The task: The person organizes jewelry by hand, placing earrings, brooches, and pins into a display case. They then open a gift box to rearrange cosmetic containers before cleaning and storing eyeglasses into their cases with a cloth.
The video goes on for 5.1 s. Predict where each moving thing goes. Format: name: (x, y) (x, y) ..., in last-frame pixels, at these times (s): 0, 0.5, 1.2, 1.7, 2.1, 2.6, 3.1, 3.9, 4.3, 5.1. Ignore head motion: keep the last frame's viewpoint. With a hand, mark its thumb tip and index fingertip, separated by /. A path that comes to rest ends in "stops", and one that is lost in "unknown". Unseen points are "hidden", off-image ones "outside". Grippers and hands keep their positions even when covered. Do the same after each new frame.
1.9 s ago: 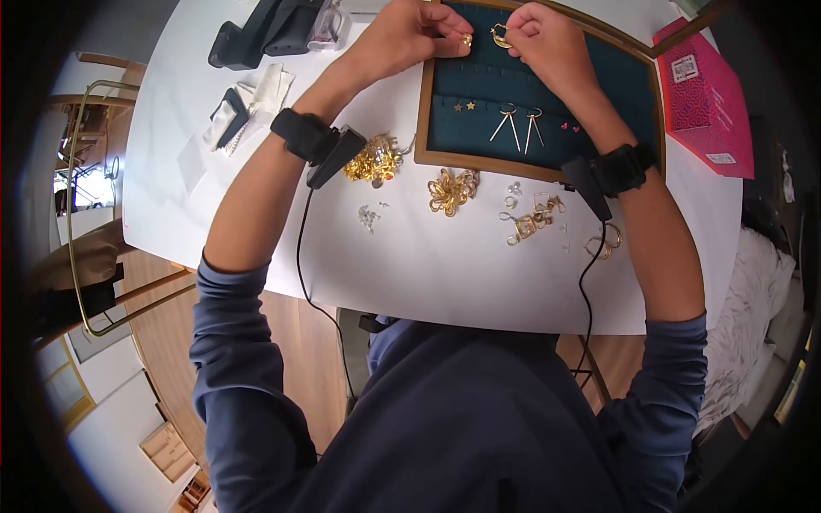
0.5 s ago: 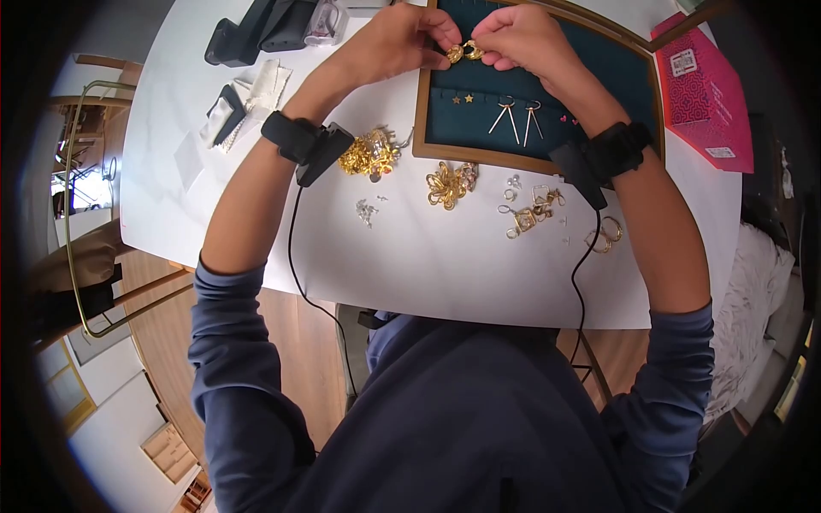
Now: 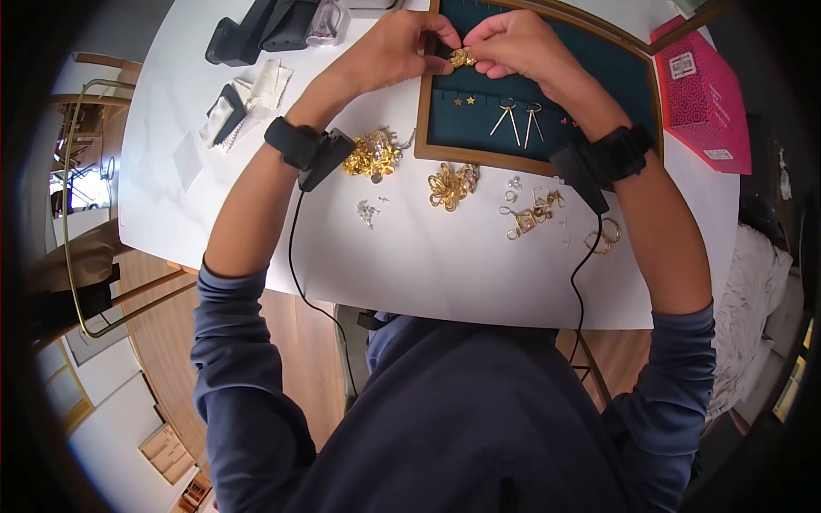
left hand: (447, 68)/(454, 49) (454, 67)/(458, 49) (452, 71)/(462, 49) (453, 71)/(472, 44) (439, 44)/(462, 44) (433, 42)/(456, 37) (449, 66)/(463, 51) (451, 73)/(472, 39) (452, 73)/(463, 48) (457, 76)/(473, 35)
right hand: (470, 47)/(471, 51) (470, 34)/(468, 39) (484, 48)/(484, 43) (487, 56)/(484, 52) (488, 49)/(482, 45) (508, 45)/(488, 39) (613, 26)/(592, 16) (676, 248)/(670, 237) (652, 252)/(649, 239) (613, 248)/(619, 234)

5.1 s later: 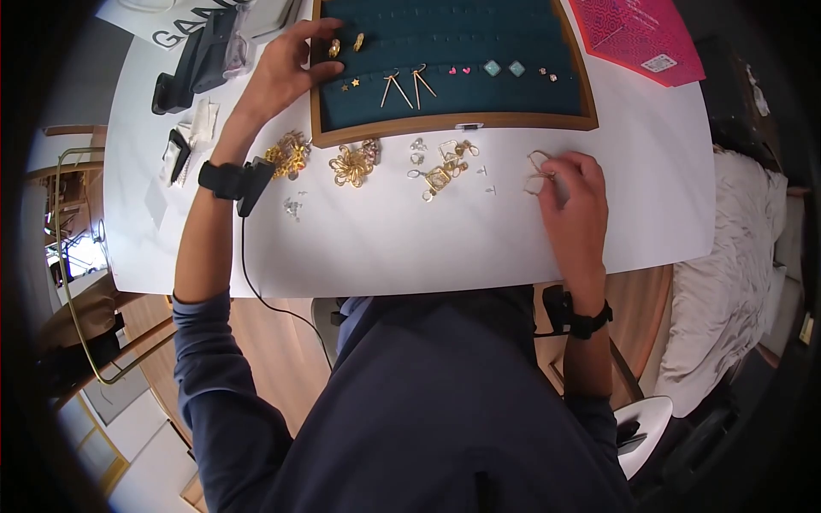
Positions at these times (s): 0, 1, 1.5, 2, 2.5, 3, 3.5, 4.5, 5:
small round stud earring: hidden hidden hidden hidden hidden hidden hidden (443, 216) (469, 228)
gold square drop earring: (435, 182) (435, 182) (435, 182) (435, 182) (435, 182) (437, 180) (422, 194) (398, 200) hidden
gold square drop earring: (452, 153) (452, 153) (452, 153) (454, 153) (482, 159) stops
small gold beaded earring: (468, 149) (468, 149) (468, 149) (478, 151) (489, 153) (488, 143) stops
left hand: (338, 65)/(342, 25) (437, 177)/(444, 166) (385, 175)/(391, 163) (375, 173)/(394, 153) (389, 188)/(404, 163) (403, 199)/(425, 181) (401, 191)/(406, 181) (398, 225)/(390, 219) (432, 191)/(426, 179)
right hand: (551, 185)/(550, 167) (524, 195)/(530, 192) (521, 206)/(521, 201) (484, 181)/(464, 155) (511, 201)/(496, 170) (468, 234)/(452, 212) (459, 234)/(446, 215) (457, 221)/(455, 212) (480, 228)/(480, 221)

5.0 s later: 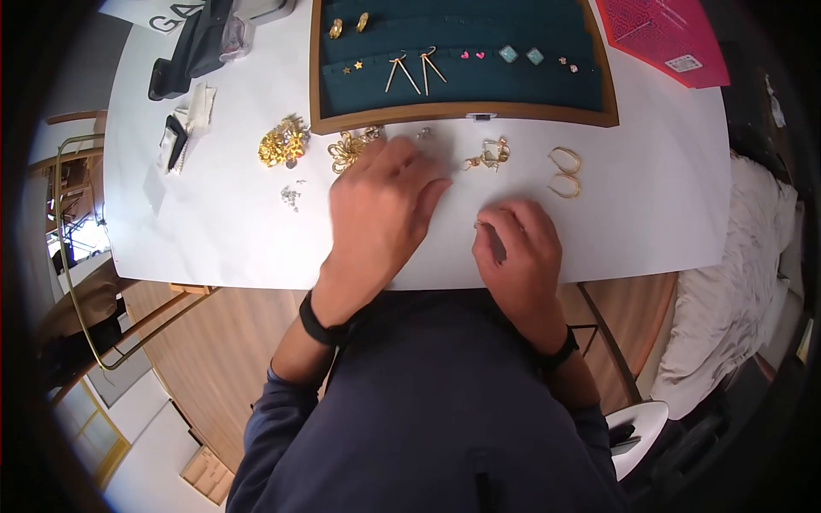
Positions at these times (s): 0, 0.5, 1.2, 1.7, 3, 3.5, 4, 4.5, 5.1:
small round stud earring: (477, 226) (487, 226) (500, 226) hidden hidden hidden (387, 25) stops
small round stud earring: (417, 152) (417, 152) (417, 152) (417, 152) hidden hidden hidden hidden outside
left hand: (439, 185)/(433, 172) (449, 170)/(465, 159) (400, 161)/(411, 149) (407, 219)/(413, 203) outside outside outside/(291, 1) outside outside
right hand: (489, 226)/(490, 219) (501, 225)/(503, 218) (511, 228)/(514, 223) (510, 225)/(513, 216) (461, 0)/outside (385, 12)/(393, 14) (389, 20)/(394, 20) outside outside

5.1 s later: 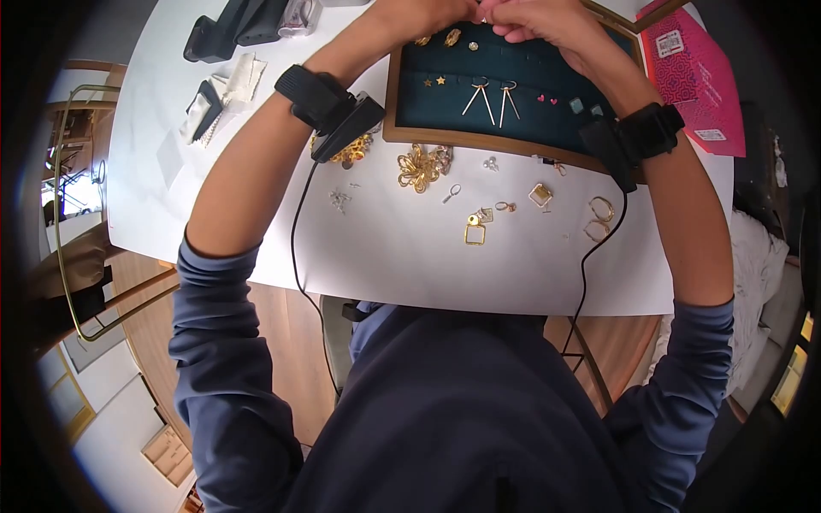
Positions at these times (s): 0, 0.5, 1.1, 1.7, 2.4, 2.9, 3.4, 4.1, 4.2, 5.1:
small round stud earring: (485, 21) (488, 40) (488, 40) (489, 41) (486, 46) stops
left hand: (473, 12)/(473, 7) outside outside/(467, 29) outside/(472, 27) outside/(473, 28) outside/(475, 32) outside (371, 166)/(352, 196) (400, 193)/(369, 227) (434, 252)/(412, 254)
right hand: (490, 14)/(486, 18) (493, 39)/(488, 40) (493, 39)/(491, 39) (498, 41)/(491, 41) (494, 44)/(492, 43) (491, 43)/(502, 47) outside (630, 235)/(629, 216) (592, 247)/(592, 232) (615, 233)/(622, 225)

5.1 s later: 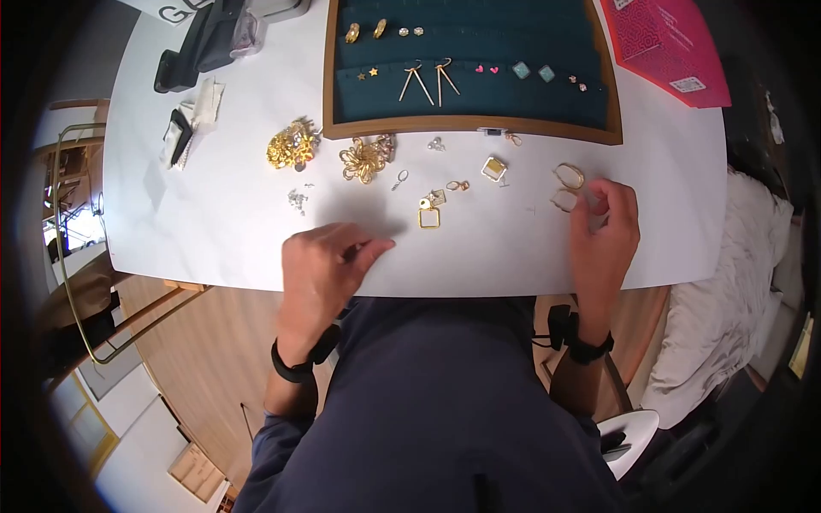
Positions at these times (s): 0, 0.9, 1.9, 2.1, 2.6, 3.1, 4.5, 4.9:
gold square drop earring: (430, 210) (430, 210) (430, 210) (430, 209) (427, 209) (413, 214) (452, 225) (450, 220)
gold square drop earring: (494, 168) (515, 171) (568, 217) (531, 226) (491, 213) (487, 223) (491, 235) (497, 236)
left hand: (383, 240)/(362, 245) (397, 242)/(385, 238) (413, 242)/(418, 230) (420, 237)/(425, 224) (407, 231)/(413, 222) (395, 216)/(399, 220) (443, 231)/(445, 219) (433, 221)/(428, 215)
right hand: (585, 201)/(591, 190) (523, 177)/(527, 169) (564, 225)/(564, 215) (531, 233)/(528, 223) (494, 215)/(487, 206) (490, 227)/(490, 211) (510, 237)/(513, 226) (583, 204)/(589, 198)

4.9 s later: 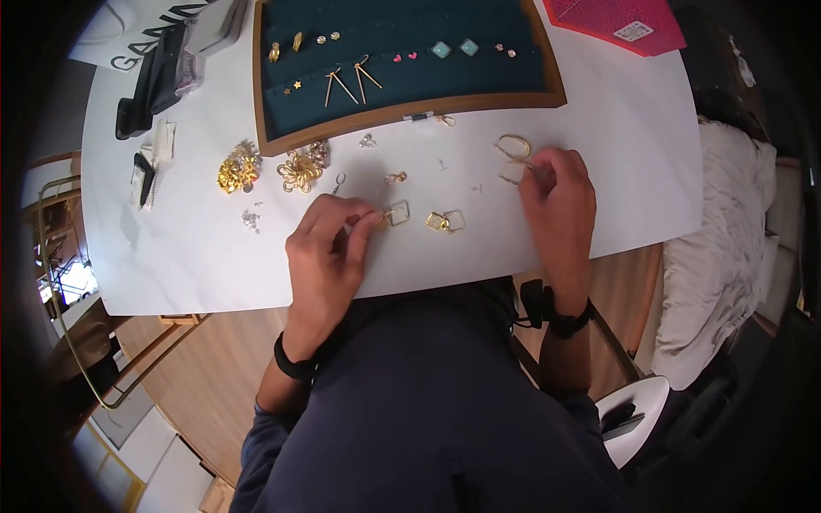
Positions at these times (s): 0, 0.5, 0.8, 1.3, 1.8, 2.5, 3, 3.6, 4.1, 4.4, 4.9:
large gold hoop earring: (514, 171) (528, 181) (533, 180) (533, 181) (533, 181) (533, 181) (548, 163) (356, 7) (365, 11) (365, 21) (373, 29)
left hand: (373, 217)/(366, 213) (357, 210)/(353, 204) (385, 188)/(385, 178) (379, 187)/(378, 176) (329, 203)/(325, 196) (336, 213)/(331, 207) (307, 208)/(299, 206) (289, 7)/(293, 11) (336, 13)/(344, 12) (344, 17)/(354, 15) (357, 20)/(361, 14)
right hand: (535, 173)/(540, 166) (545, 183)/(550, 179) (549, 180)/(554, 180) (552, 180)/(557, 179) (493, 216)/(489, 193) (495, 206)/(498, 197) (552, 158)/(556, 155) (361, 1)/outside outside/(367, 0) (371, 10)/(367, 12) (379, 17)/(373, 15)

